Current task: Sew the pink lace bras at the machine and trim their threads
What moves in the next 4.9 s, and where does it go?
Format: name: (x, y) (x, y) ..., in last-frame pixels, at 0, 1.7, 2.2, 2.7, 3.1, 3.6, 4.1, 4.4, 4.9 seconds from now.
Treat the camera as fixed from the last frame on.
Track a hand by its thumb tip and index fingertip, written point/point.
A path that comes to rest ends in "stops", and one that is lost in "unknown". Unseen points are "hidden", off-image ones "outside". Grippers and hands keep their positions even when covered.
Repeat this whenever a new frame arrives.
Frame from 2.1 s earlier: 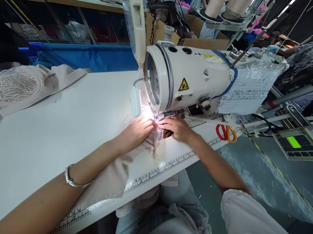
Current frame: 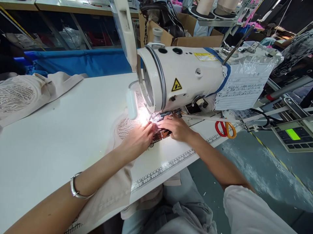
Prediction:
pink lace bra: (128, 129) (120, 107) stops
pink lace bra: hidden hidden hidden (148, 163) (147, 168) (146, 174) (143, 177) (136, 179) (144, 173)
small thread snips: (165, 133) (165, 133) (168, 144) (159, 172) (159, 160) (152, 164) (152, 175) (135, 187) (153, 171)
right hand: (166, 126)/(158, 129) (161, 127)/(162, 132) (161, 137)/(154, 148) (155, 176)/(154, 187) (145, 164)/(156, 165) (141, 173)/(156, 174) (139, 184)/(158, 181) (127, 192)/(143, 192) (143, 177)/(158, 180)

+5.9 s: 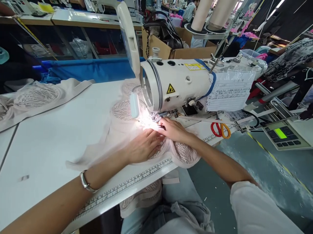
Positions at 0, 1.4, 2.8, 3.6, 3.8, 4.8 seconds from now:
left hand: (159, 146)/(163, 140) (160, 143)/(156, 130) (158, 141)/(156, 129) (159, 141)/(157, 133) (159, 141)/(157, 132) (158, 141)/(155, 135)

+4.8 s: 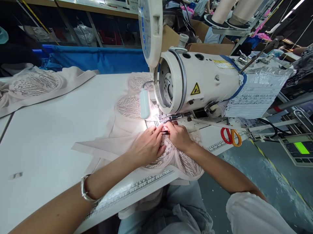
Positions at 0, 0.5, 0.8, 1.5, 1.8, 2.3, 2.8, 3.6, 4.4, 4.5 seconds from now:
pink lace bra: (173, 155) (173, 154) (173, 154) (172, 155) (173, 154) (173, 154) (172, 155) (173, 150) (169, 145) (169, 144)
small thread snips: (166, 133) (165, 135) (165, 134) (166, 135) (165, 135) (165, 134) (165, 133) (165, 130) (178, 139) (175, 138)
left hand: (165, 144)/(161, 136) (165, 144)/(162, 134) (165, 144)/(160, 138) (165, 144)/(163, 130) (165, 143)/(162, 130) (164, 142)/(163, 126) (164, 141)/(162, 127) (153, 136)/(162, 138) (161, 142)/(164, 137) (163, 144)/(165, 137)
right hand: (167, 127)/(165, 129) (165, 129)/(164, 128) (166, 129)/(163, 125) (169, 130)/(162, 124) (169, 131)/(162, 125) (169, 131)/(162, 124) (169, 129)/(162, 125) (170, 128)/(163, 129) (176, 138)/(173, 135) (178, 137)/(168, 128)

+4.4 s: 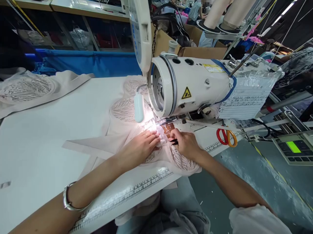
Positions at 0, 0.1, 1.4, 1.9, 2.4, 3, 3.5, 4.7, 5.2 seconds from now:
pink lace bra: (125, 106) (125, 106) (125, 106) (125, 106) (125, 106) (125, 106) (125, 106) (17, 103) (82, 170)
pink lace bra: (165, 148) (165, 147) (162, 142) (162, 142) (162, 139) (161, 136) (159, 130) (161, 133) (161, 133)
small thread snips: (174, 142) (172, 140) (168, 134) (172, 133) (171, 135) (174, 136) (170, 132) (115, 122) (144, 143)
left hand: (157, 145)/(160, 140) (159, 147)/(161, 140) (158, 143)/(158, 135) (158, 143)/(158, 137) (159, 143)/(159, 134) (159, 143)/(160, 133) (158, 139)/(159, 131) outside/(22, 60) unknown
right hand: (172, 140)/(169, 137) (175, 139)/(164, 131) (171, 132)/(159, 130) (171, 134)/(169, 129) (175, 132)/(161, 130) (177, 131)/(163, 132) (173, 128)/(163, 127) (115, 107)/(114, 114) (126, 140)/(123, 164)

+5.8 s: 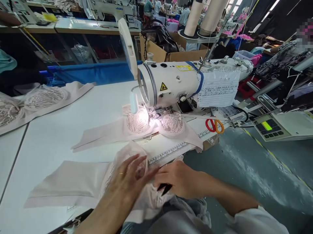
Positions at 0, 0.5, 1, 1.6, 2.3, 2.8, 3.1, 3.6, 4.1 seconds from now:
pink lace bra: (133, 179) (160, 201) (159, 211) (174, 207) (167, 192) (163, 187) (163, 182) (167, 192) (171, 184)
small thread snips: (165, 189) (179, 166) (179, 160) (193, 183) (186, 186) (193, 172) (190, 167) (193, 170) (185, 176)
left hand: (138, 186)/(152, 178) (139, 184)/(130, 199) (139, 181)/(130, 196) (154, 176)/(153, 170) (159, 190)/(155, 195) (142, 187)/(141, 188) (142, 186)/(141, 187) (163, 204)/(159, 186) (162, 183)/(161, 192)
right hand: (165, 184)/(156, 192) (175, 181)/(180, 180) (174, 167)/(180, 171) (186, 205)/(188, 204) (177, 187)/(178, 193) (182, 174)/(187, 177) (179, 168)/(179, 167) (180, 184)/(185, 184) (174, 184)/(176, 178)

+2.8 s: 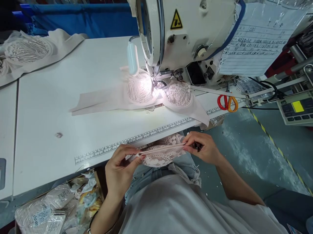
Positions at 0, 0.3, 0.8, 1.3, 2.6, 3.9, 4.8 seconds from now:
pink lace bra: (162, 155) (162, 152) (167, 160) (170, 154) (171, 154) (172, 153) (202, 173)
small thread snips: (196, 146) (193, 142) (197, 144) (186, 149) (183, 139) (186, 140) (238, 175)
left hand: (142, 154)/(141, 154) (142, 152)/(141, 153) (161, 169)/(158, 154) (162, 153)/(160, 160) (171, 147)/(173, 149) (170, 146)/(169, 149) (167, 159)/(175, 136)
right hand: (183, 146)/(188, 150) (181, 141)/(180, 140) (181, 155)/(186, 155) (174, 154)/(176, 150) (183, 138)/(178, 145) (179, 143)/(178, 144) (213, 192)/(218, 184)

